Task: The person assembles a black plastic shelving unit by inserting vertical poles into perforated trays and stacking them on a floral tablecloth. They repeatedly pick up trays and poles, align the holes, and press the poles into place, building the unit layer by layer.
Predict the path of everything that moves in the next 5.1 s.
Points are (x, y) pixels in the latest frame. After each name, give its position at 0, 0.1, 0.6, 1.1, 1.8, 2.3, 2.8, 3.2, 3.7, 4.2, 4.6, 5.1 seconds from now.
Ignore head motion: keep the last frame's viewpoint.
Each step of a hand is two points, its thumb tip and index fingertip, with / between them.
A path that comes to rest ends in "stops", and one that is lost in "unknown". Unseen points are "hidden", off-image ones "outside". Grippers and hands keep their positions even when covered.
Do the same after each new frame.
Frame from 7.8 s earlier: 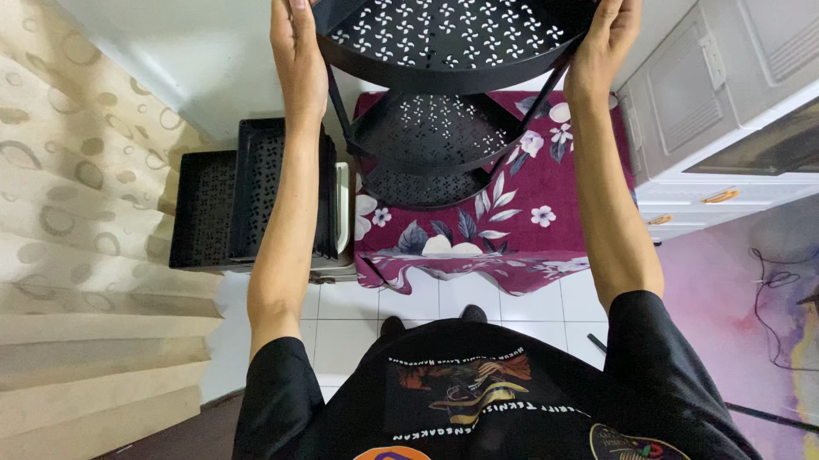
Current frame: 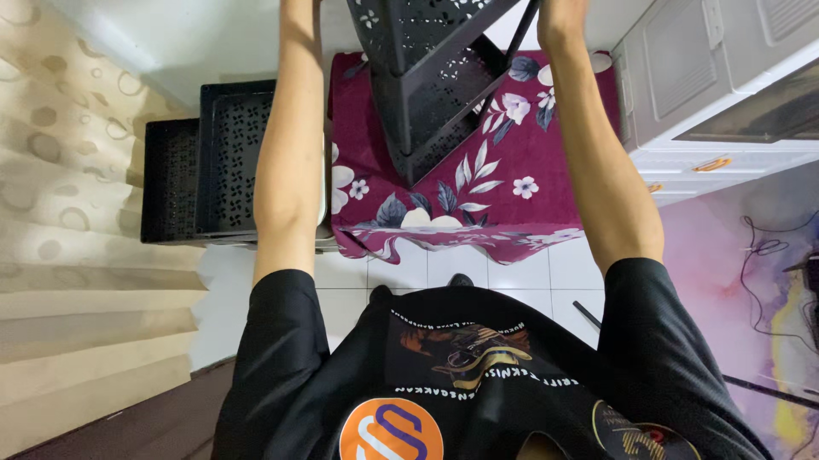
black tiered corner shelf unit: hidden hidden hidden (442, 52) (423, 44) (413, 39) stops
black perforated corner tray: hidden hidden hidden outside hidden hidden (579, 12) (565, 78) (550, 153) (562, 154) (555, 106) (556, 81)

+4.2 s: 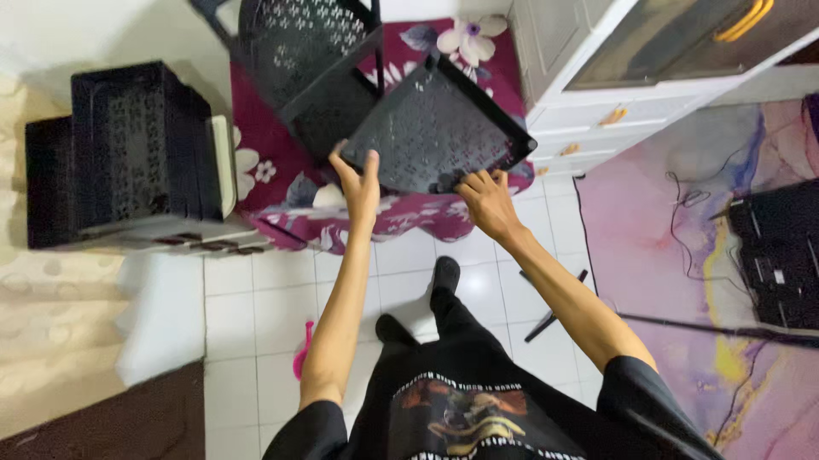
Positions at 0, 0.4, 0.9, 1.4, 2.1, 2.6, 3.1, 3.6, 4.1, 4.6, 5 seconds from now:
black tiered corner shelf unit: (307, 64) (307, 64) (307, 64) (307, 64) (201, 36) (285, 32) (335, 42) (337, 35) (277, 37) (243, 38) (263, 46)
black perforated corner tray: (438, 130) (441, 82) (444, 57) (443, 60) (398, 37) stops
left hand: (371, 151)/(345, 135) (412, 147)/(415, 138) (409, 114)/(413, 111) (411, 112)/(413, 102) (269, 141)/(222, 122) (279, 156)/(272, 138) (311, 151)/(302, 127) (301, 98)/(289, 79) (233, 38)/(237, 23) (250, 73)/(233, 81) (262, 86)/(256, 87)
right hand: (467, 197)/(458, 191) (473, 149)/(462, 141) (468, 119)/(460, 115) (467, 120)/(459, 115) (362, 57)/(374, 35) (343, 70)/(380, 45) (399, 67)/(407, 30) (403, 57)/(412, 15) (390, 39)/(388, 8) (369, 35)/(380, 16) (392, 52)/(392, 32)

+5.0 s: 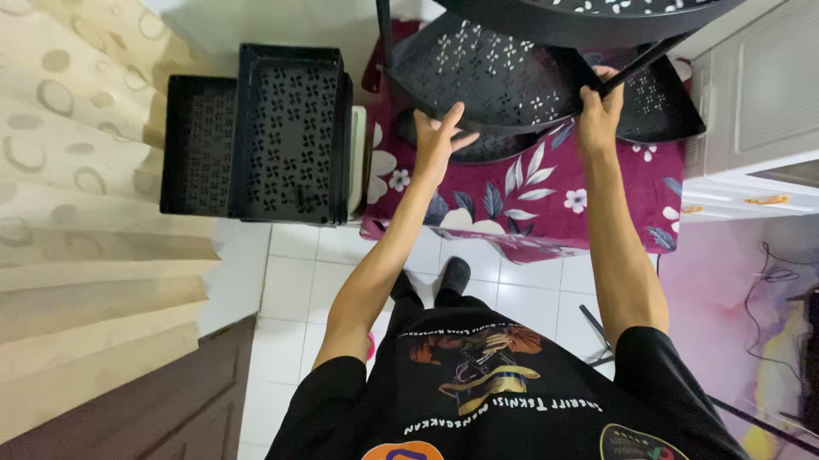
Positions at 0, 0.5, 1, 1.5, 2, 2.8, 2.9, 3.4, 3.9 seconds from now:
black tiered corner shelf unit: (493, 70) (475, 66) (482, 68) (483, 71) (483, 68) (492, 73) (492, 70) (487, 73) (472, 68)
left hand: (461, 105)/(436, 97) (388, 82)/(343, 69) outside outside outside outside outside outside outside
right hand: (584, 89)/(594, 69) (557, 83)/(563, 68) (633, 43)/(663, 9) outside outside outside/(418, 4) (396, 0)/(421, 12) outside/(423, 10) (504, 4)/outside

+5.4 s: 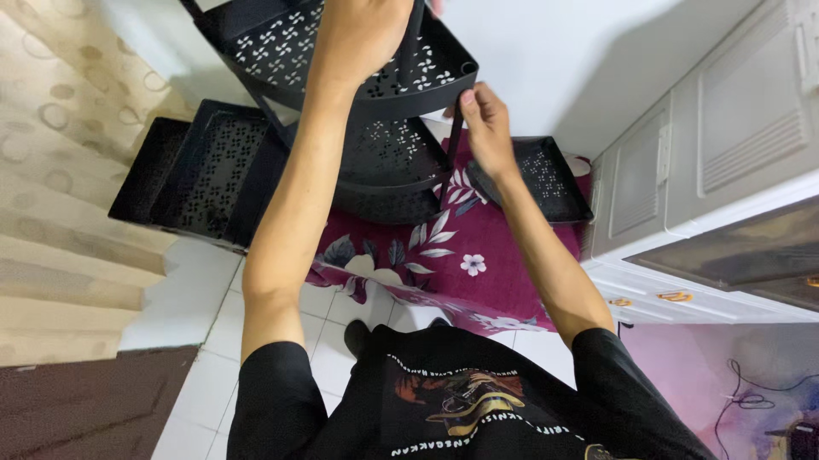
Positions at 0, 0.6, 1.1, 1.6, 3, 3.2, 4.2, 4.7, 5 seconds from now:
black tiered corner shelf unit: (377, 134) (380, 119) (380, 119) (380, 119) (400, 135) (410, 144) (421, 136) (409, 142) (370, 149)
black plastic pole: hidden (378, 134) (215, 150) (239, 138) hidden hidden hidden hidden (183, 182)
black plastic pole: hidden hidden hidden hidden outside outside outside outside (381, 7)
right hand: (466, 91)/(452, 99) (439, 118)/(445, 108) (284, 136)/(294, 109) (272, 194)/(289, 171) (479, 10)/outside (471, 7)/outside (479, 9)/outside outside (392, 26)/(395, 24)

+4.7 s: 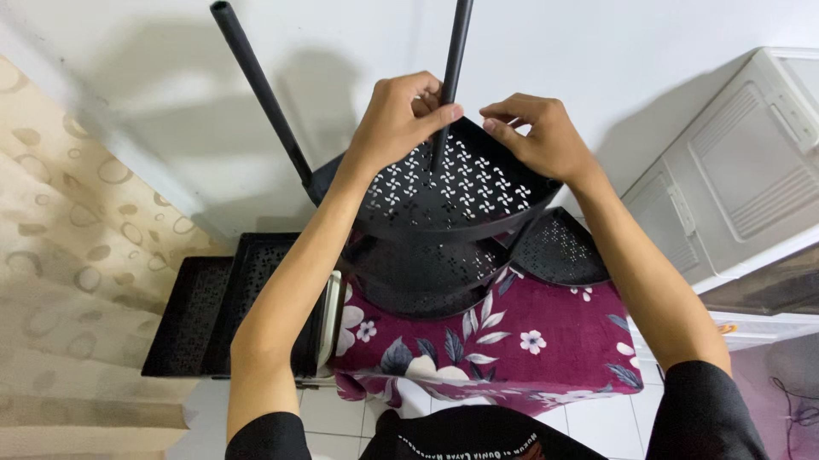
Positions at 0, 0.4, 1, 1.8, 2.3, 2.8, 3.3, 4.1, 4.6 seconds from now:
black tiered corner shelf unit: (433, 236) (404, 256) (404, 256) (404, 256) (404, 256) (387, 264) (432, 256) (435, 252) (417, 263)
black plastic pole: (452, 77) (443, 185) (220, 346) (228, 309) (223, 298) (209, 326) (189, 369) stops
left hand: (460, 110)/(445, 109) (441, 215)/(428, 207) (255, 369)/(250, 361) (244, 317)/(237, 315) (250, 321)/(236, 323) (278, 256)/(277, 236) (376, 248)/(371, 222) (517, 323)/(478, 272) (530, 363)/(479, 325)
right hand: (485, 121)/(481, 109) (440, 182)/(438, 175) (245, 343)/(248, 331) (286, 341)/(299, 321) (278, 344)/(287, 323) (346, 280)/(347, 270) (460, 292)/(484, 296) (529, 344)/(538, 345) (542, 340)/(563, 326)

